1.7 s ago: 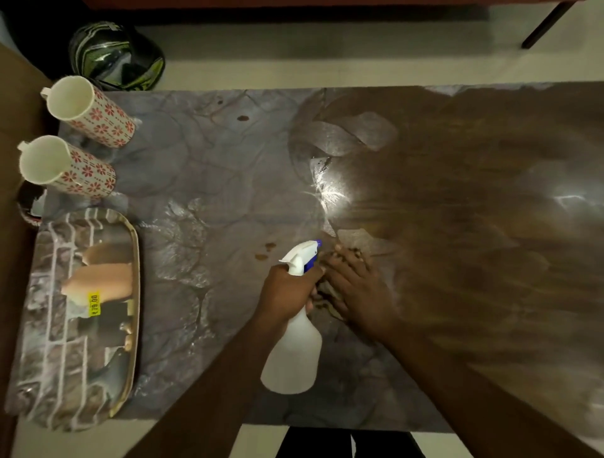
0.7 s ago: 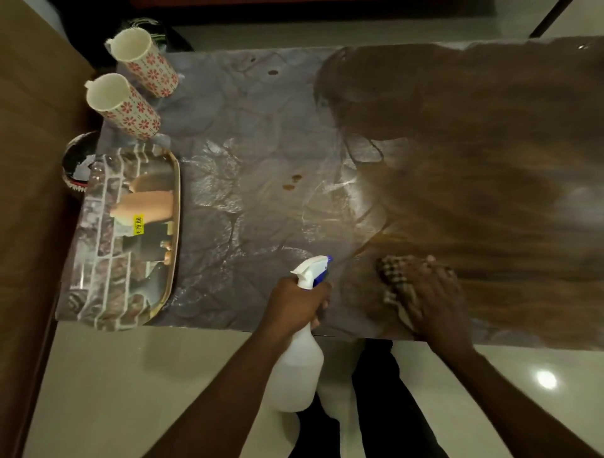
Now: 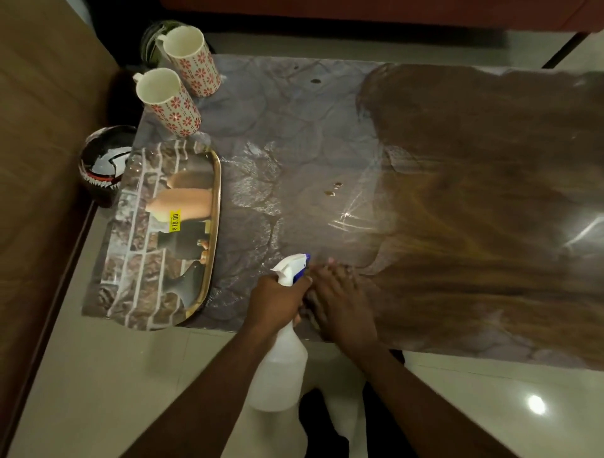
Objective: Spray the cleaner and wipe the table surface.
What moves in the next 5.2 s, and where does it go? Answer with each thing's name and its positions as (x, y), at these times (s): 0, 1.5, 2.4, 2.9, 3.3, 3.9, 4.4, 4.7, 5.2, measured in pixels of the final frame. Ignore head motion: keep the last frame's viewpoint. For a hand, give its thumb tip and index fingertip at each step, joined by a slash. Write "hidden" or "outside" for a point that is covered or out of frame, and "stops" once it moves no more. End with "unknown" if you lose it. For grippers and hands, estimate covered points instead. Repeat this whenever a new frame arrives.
white spray bottle with blue nozzle: (282, 348) (289, 187) (275, 132) (258, 105) (240, 113) (227, 146) (243, 207) (243, 238) (223, 273)
checkered cleaning cloth: (326, 297) (347, 194) (327, 142) (328, 110) (275, 115) (283, 114) (311, 127) (286, 193) (277, 251)
left hand: (307, 276)/(301, 287) (320, 143)/(322, 145) (298, 82)/(300, 91) (283, 54)/(283, 68) (259, 59)/(259, 65) (243, 98)/(244, 110) (263, 151)/(259, 144) (262, 179)/(255, 173) (241, 215)/(240, 196)
right hand: (314, 307)/(313, 276) (345, 207)/(344, 182) (326, 153)/(320, 128) (324, 113)/(323, 101) (264, 115)/(260, 101) (283, 115)/(276, 105) (309, 125)/(310, 114) (272, 205)/(262, 191) (277, 265)/(260, 240)

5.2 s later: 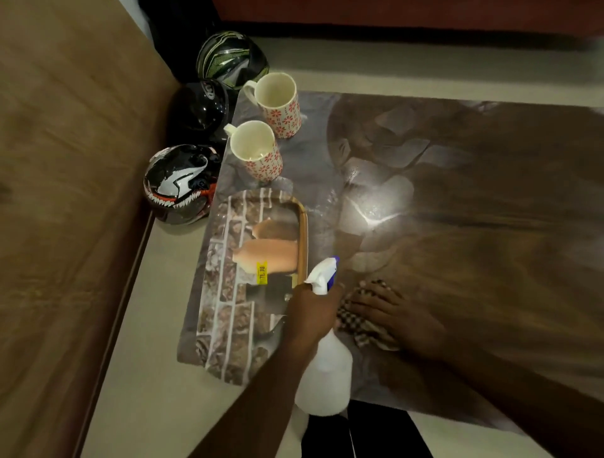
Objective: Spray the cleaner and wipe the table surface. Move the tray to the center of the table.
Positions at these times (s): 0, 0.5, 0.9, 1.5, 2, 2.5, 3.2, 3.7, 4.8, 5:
white spray bottle with blue nozzle: (326, 349) (318, 420) (315, 413) (310, 382) (343, 327) (462, 250) outside outside stops
checkered cleaning cloth: (368, 315) (361, 373) (359, 384) (414, 367) (399, 358) (504, 347) outside outside hidden hidden
left hand: (339, 285)/(335, 260) (342, 357)/(335, 325) (338, 348)/(331, 320) (329, 322)/(320, 325) (374, 308)/(339, 273) (520, 247)/(477, 208) outside outside (227, 276)/(210, 258) (216, 273)/(205, 256)
right hand: (368, 330)/(349, 301) (353, 387)/(341, 355) (348, 401)/(336, 369) (412, 377)/(409, 343) (393, 388)/(384, 344) (496, 369)/(492, 325) outside outside (298, 265)/(301, 242) (296, 264)/(298, 246)

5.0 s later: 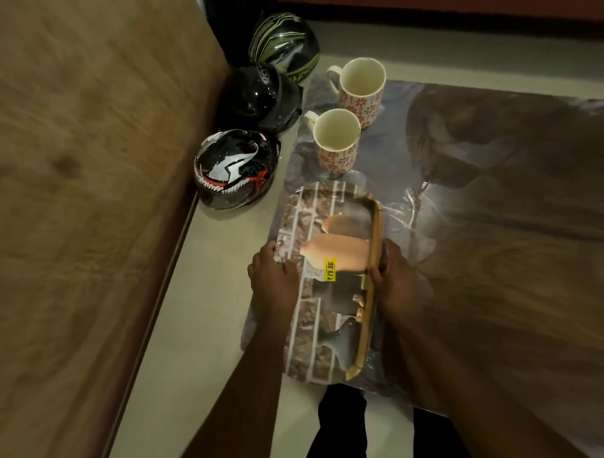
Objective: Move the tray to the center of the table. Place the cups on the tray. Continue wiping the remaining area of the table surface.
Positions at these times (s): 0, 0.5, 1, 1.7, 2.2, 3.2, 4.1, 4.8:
brick-patterned serving tray: (327, 281) (470, 296) (576, 308) (573, 299) stops
white mug with red flowers: (361, 91) (361, 91) (361, 91) (361, 91) (361, 88) outside outside outside
white mug with red flowers: (337, 140) (337, 140) (337, 140) (337, 140) (339, 134) (592, 297) (581, 297) (581, 297)
left hand: (286, 264)/(274, 246) (413, 262)/(411, 247) (525, 277)/(515, 260) (374, 140)/(340, 99) (360, 144)/(336, 103) outside outside outside
right hand: (372, 262)/(374, 244) (545, 275)/(534, 255) outside (409, 118)/(403, 69) (371, 106)/(367, 97) outside outside outside

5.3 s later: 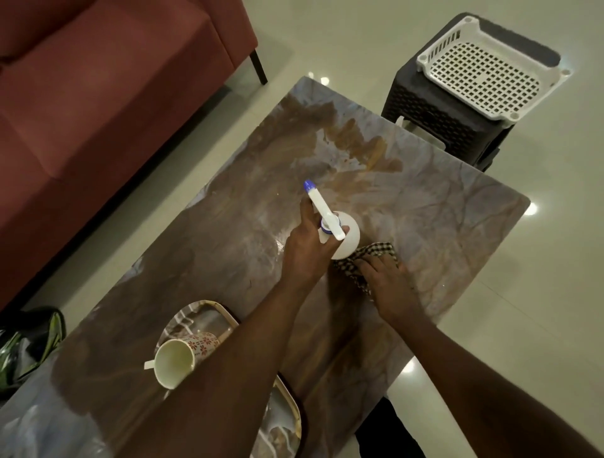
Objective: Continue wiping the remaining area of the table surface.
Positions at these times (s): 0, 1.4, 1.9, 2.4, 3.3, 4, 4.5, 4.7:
white spray bottle with blue nozzle: (335, 229) outside outside outside outside outside outside outside
checkered cleaning cloth: (368, 266) outside outside outside (77, 422) outside outside (21, 430)
left hand: (346, 224)/(312, 190) outside outside outside outside outside outside outside
right hand: (368, 285)/(356, 259) outside outside outside/(40, 447) (62, 443)/(57, 419) outside outside (5, 441)/(8, 416)

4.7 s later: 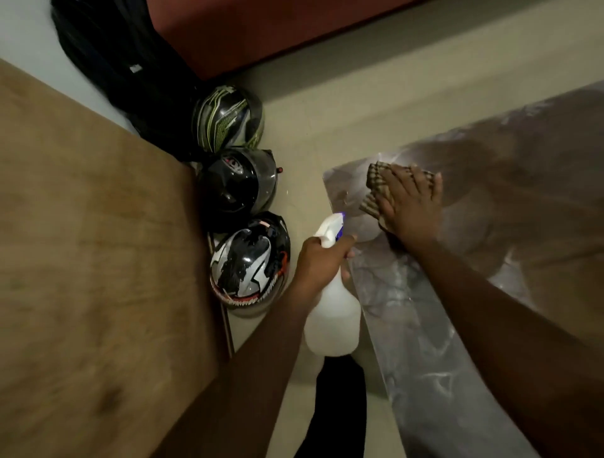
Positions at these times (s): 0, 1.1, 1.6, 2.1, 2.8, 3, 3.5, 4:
white spray bottle with blue nozzle: (332, 300) (369, 373) (378, 421) (386, 437) (393, 435) (409, 436) (391, 417) (402, 367)
checkered cleaning cloth: (392, 194) (418, 346) (438, 430) (443, 433) (529, 381) (449, 390) (425, 373) (450, 362)
left hand: (352, 239)/(351, 249) (441, 338)/(427, 314) (452, 405)/(439, 369) (488, 456)/(482, 436) outside/(468, 443) outside (468, 419)/(462, 416) (519, 391)/(503, 390)
right hand: (384, 193)/(389, 170) (439, 382)/(424, 357) outside/(451, 445) outside (553, 424)/(564, 396) (445, 445)/(445, 417) (439, 431)/(421, 403) (483, 404)/(467, 375)

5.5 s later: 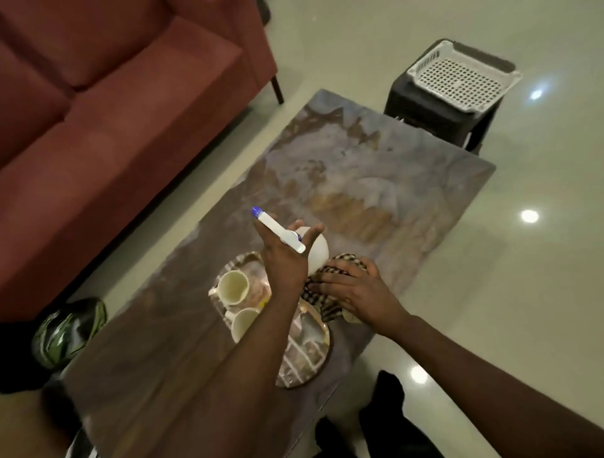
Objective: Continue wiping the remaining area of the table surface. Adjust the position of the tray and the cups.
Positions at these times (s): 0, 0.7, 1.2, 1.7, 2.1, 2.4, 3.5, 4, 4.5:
white spray bottle with blue nozzle: (304, 245) (360, 182) (363, 181) (387, 163) stops
checkered cleaning cloth: (335, 288) (395, 208) (400, 211) (413, 206) stops
brick-patterned serving tray: (276, 321) (276, 321) (276, 321) (276, 321) (276, 321) (272, 315) (264, 283) (256, 279) (255, 279)
white mug with red flowers: (237, 288) (237, 288) (237, 288) (237, 288) (237, 288) (244, 287) (229, 303) (226, 301) (225, 300)
white mug with red flowers: (247, 325) (247, 325) (247, 325) (247, 325) (247, 325) (257, 326) (267, 284) (259, 276) (258, 277)
left hand: (324, 227)/(272, 216) (385, 140)/(352, 138) (397, 140)/(358, 122) (295, 235)/(279, 227) (206, 330)/(205, 325) (236, 333)/(235, 329) (226, 342)/(227, 344) (229, 342)/(231, 342) (224, 340)/(224, 342)
right hand: (335, 302)/(314, 287) (401, 207)/(384, 195) (397, 199)/(390, 196) (320, 252)/(316, 248) (287, 288)/(287, 287) (290, 292)/(285, 291) (310, 254)/(308, 240) (296, 239)/(292, 228) (291, 242)/(289, 228)

